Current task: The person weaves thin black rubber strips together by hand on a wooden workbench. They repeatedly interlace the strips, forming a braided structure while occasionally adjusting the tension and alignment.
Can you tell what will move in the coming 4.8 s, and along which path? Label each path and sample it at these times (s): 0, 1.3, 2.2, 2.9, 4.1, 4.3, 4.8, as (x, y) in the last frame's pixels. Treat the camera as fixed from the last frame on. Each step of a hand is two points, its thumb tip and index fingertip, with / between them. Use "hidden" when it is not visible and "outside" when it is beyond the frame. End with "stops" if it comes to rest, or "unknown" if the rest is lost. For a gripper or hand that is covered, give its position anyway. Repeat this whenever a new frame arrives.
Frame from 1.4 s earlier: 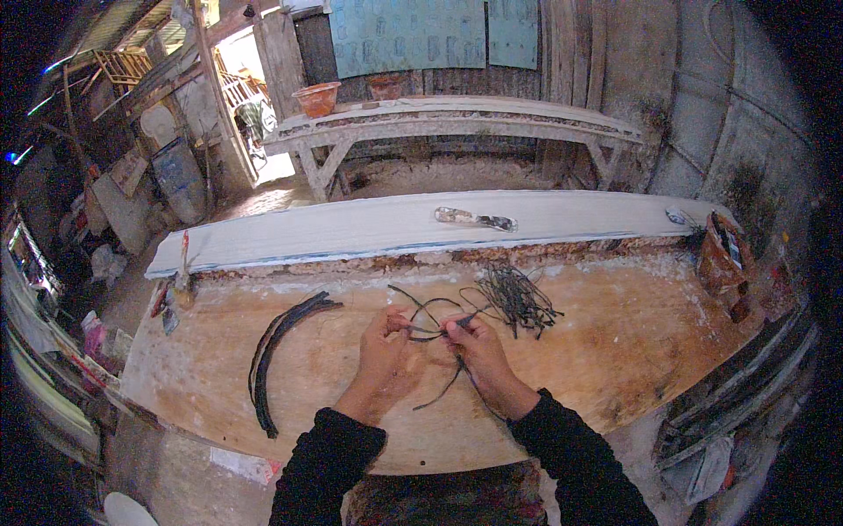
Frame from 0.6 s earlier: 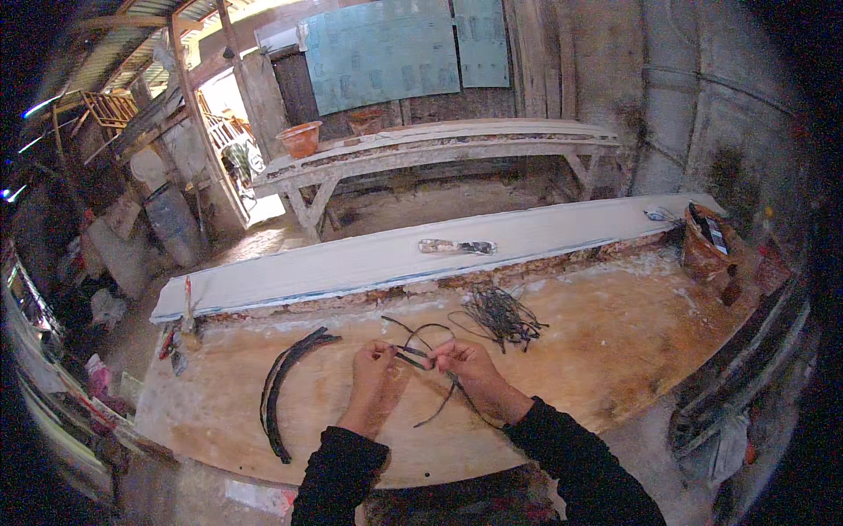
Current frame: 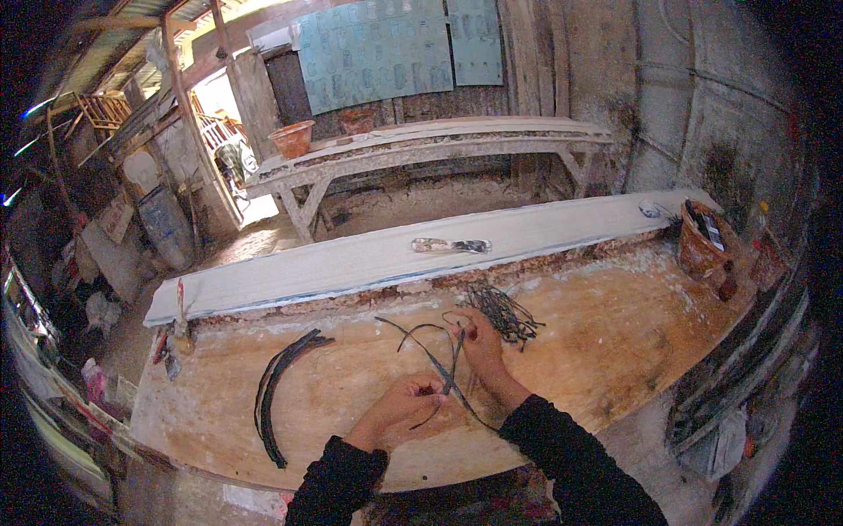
thin black rubber strip loop: (456, 358) (425, 349) (396, 361) (421, 357) (396, 376) (410, 366) (449, 358)
left hand: (448, 397)/(440, 398) (419, 366)/(416, 366) (378, 348)/(374, 347) (412, 366)/(410, 364) (379, 348)/(376, 346) (398, 357)/(396, 356) (442, 392)/(435, 394)
right hand: (456, 331)/(459, 320) (443, 358)/(446, 357) (424, 385)/(425, 380) (433, 366)/(438, 364) (413, 403)/(407, 399) (430, 371)/(437, 372) (461, 329)/(460, 323)

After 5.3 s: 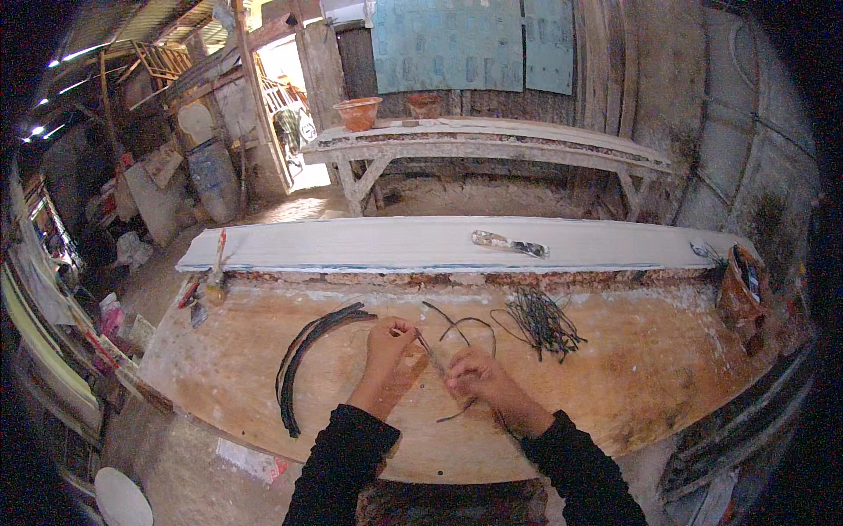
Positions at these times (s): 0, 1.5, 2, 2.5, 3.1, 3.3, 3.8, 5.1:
thin black rubber strip loop: (432, 354) (493, 352) (427, 364) (446, 359) (493, 353) (468, 336) (435, 373) (432, 356)
left hand: (413, 331)/(410, 331) (482, 380)/(472, 380) (421, 333)/(416, 335) (438, 348)/(434, 348) (478, 382)/(470, 379) (437, 344)/(431, 344) (425, 338)/(423, 339) (420, 327)/(417, 328)
right hand: (451, 381)/(452, 379) (507, 325)/(510, 323) (441, 404)/(433, 393) (465, 371)/(467, 369) (506, 329)/(508, 327) (497, 339)/(500, 337) (444, 404)/(438, 397) (450, 392)/(446, 381)

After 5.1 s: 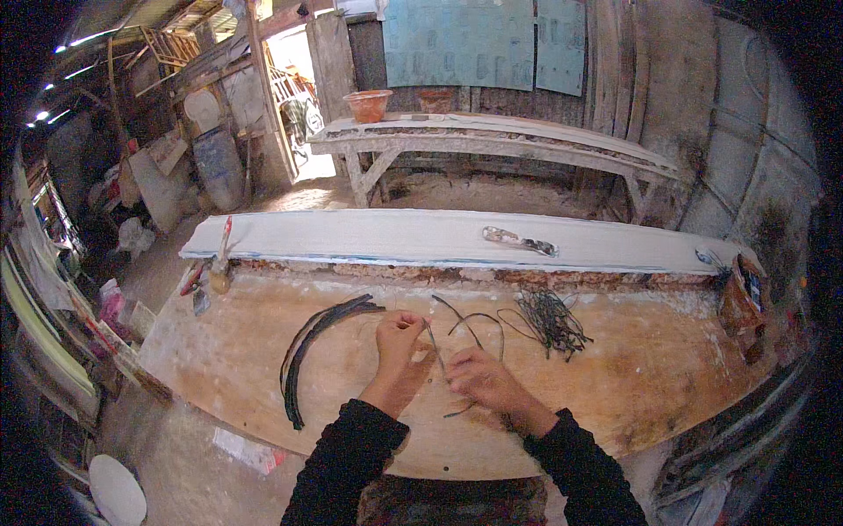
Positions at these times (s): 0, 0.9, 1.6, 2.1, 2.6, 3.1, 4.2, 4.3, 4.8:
thin black rubber strip loop: (437, 351) (499, 357) (429, 355) (452, 355) (496, 357) (443, 348) (502, 355) (500, 355) (445, 338)
left hand: (425, 321)/(423, 322) (489, 389)/(489, 388) (419, 323)/(419, 326) (443, 339)/(441, 338) (486, 388)/(479, 383) (428, 327)/(422, 330) (493, 392)/(492, 391) (492, 391)/(490, 390) (419, 318)/(419, 322)
right hand: (455, 387)/(451, 376) (509, 327)/(505, 321) (445, 394)/(438, 388) (466, 371)/(468, 369) (501, 329)/(500, 328) (459, 373)/(460, 369) (504, 329)/(506, 324) (504, 330)/(508, 325) (469, 365)/(474, 360)

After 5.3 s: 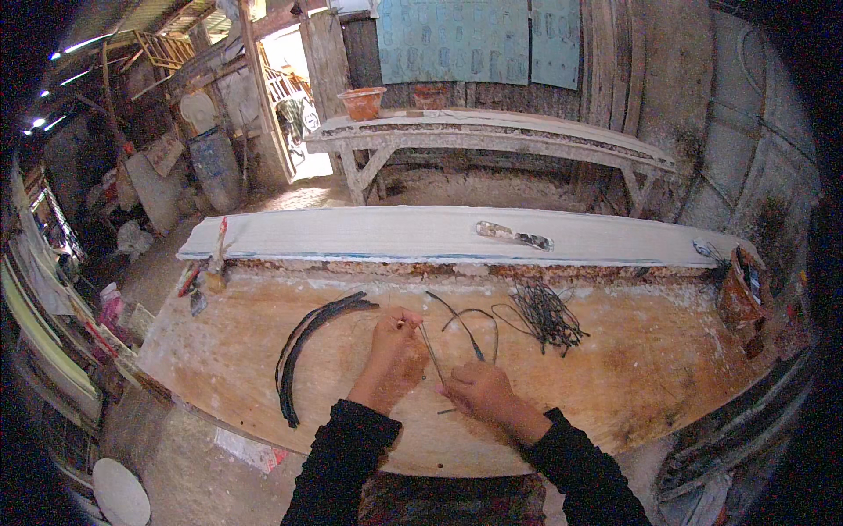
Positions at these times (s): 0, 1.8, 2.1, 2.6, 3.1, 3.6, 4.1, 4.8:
thin black rubber strip: (479, 355) (465, 350) (462, 345) (469, 340) (502, 316) (486, 265) stops
left hand: (414, 318)/(416, 325) (444, 356)/(440, 345) (403, 318)/(404, 310) (392, 312)/(395, 306) (427, 343)/(422, 338) (458, 344)/(460, 349) (460, 351)/(463, 350) (470, 357)/(470, 351)
right hand: (443, 391)/(456, 388) (467, 358)/(468, 353) (472, 359)/(469, 350) (524, 360)/(519, 359) (580, 298)/(574, 289) (480, 341)/(479, 340) (468, 350)/(471, 347) (470, 347)/(473, 348)

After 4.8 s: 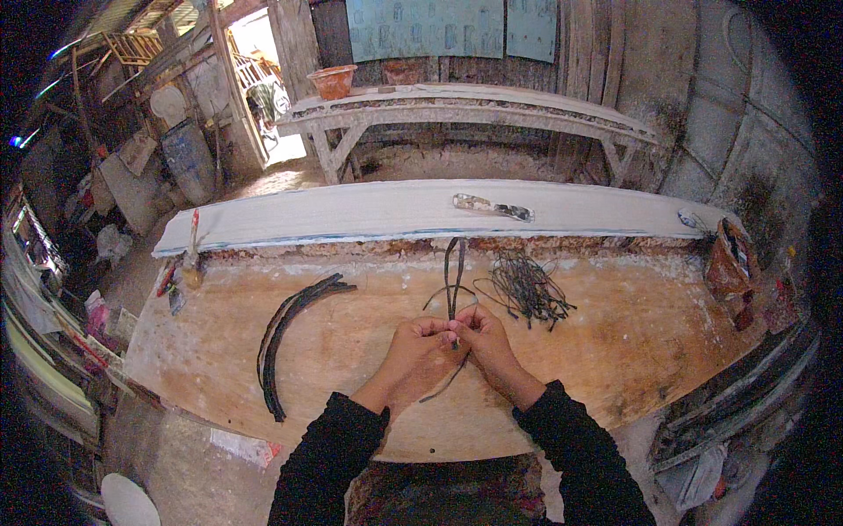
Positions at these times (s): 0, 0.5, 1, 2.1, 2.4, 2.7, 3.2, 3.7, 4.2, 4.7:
thin black rubber strip: (458, 239) (396, 242) (355, 281) (370, 278) (410, 261) (440, 251) (477, 252) (485, 270) (455, 315) (488, 280)
left hand: (454, 335)/(454, 329) (437, 321)/(439, 318) (434, 320)/(437, 318) (434, 323)/(428, 324) (440, 326)/(433, 325) (442, 328)/(438, 325) (441, 326)/(445, 324) (446, 331)/(443, 317) (448, 335)/(442, 320) (443, 329)/(429, 308)

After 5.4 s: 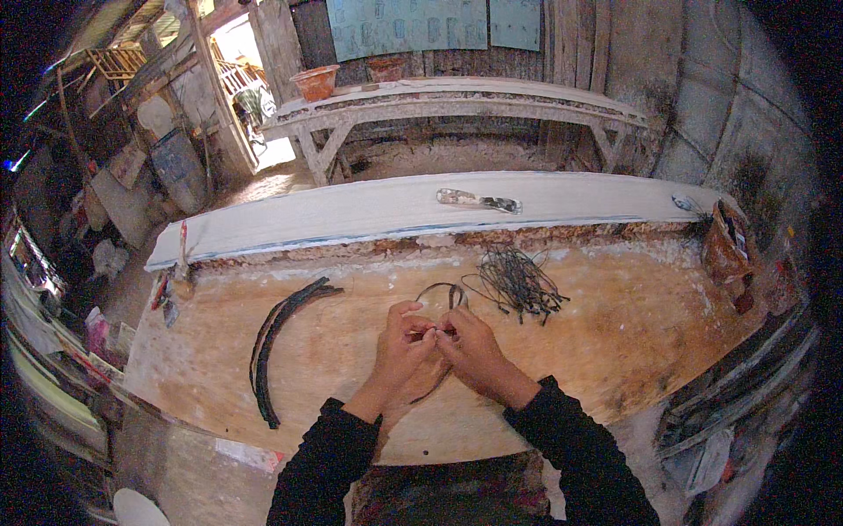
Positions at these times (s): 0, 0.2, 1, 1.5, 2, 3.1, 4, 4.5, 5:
thin black rubber strip: (456, 288) (430, 310) (440, 322) (435, 318) (432, 325) (435, 337) (423, 343) (438, 329) (443, 323)
left hand: (435, 334)/(419, 306) (433, 331)/(414, 304) (435, 331)/(436, 320) (434, 329)/(433, 318) (429, 327)/(429, 326) (439, 339)/(437, 335) (429, 335)/(423, 330) (441, 341)/(441, 320) (427, 327)/(430, 317)
right hand: (440, 336)/(446, 331) (438, 334)/(439, 334) (445, 322)/(441, 321) (439, 328)/(437, 326) (436, 327)/(438, 325) (442, 330)/(450, 324) (434, 342)/(442, 338) (471, 303)/(469, 294) (447, 320)/(447, 307)

